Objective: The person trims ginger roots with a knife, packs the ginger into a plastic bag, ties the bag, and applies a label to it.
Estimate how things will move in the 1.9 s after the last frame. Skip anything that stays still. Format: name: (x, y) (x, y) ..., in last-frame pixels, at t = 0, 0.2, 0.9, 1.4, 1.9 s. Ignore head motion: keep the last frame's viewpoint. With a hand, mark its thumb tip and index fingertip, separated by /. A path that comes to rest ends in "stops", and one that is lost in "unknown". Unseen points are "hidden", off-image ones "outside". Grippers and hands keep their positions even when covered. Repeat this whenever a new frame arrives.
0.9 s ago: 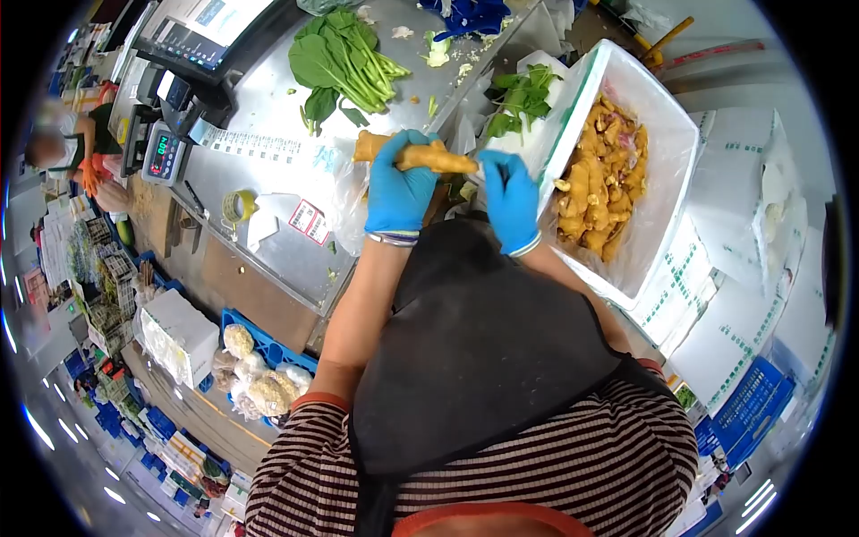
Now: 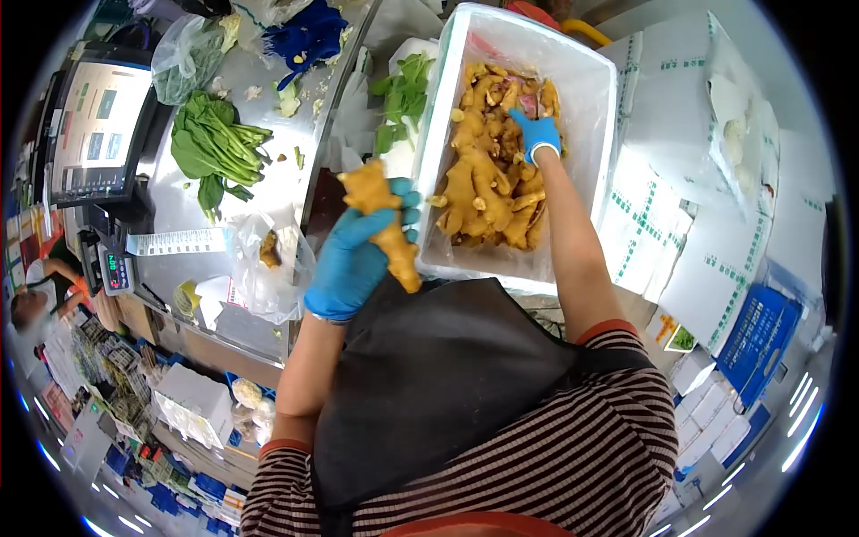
long knobby ginger root: (383, 226) (426, 195) (486, 160) (433, 174) (448, 156)
small curved knife: (540, 107) (542, 121) (558, 131) (539, 95) (553, 114)
left hand: (383, 210)/(398, 186) (453, 183)/(458, 167) (520, 171)/(518, 128) (455, 167)/(455, 151) (473, 142)/(472, 123)
right hand: (517, 114)/(535, 124) (525, 116)/(530, 124) (541, 167)/(516, 144) (517, 108)/(529, 114) (532, 127)/(518, 113)

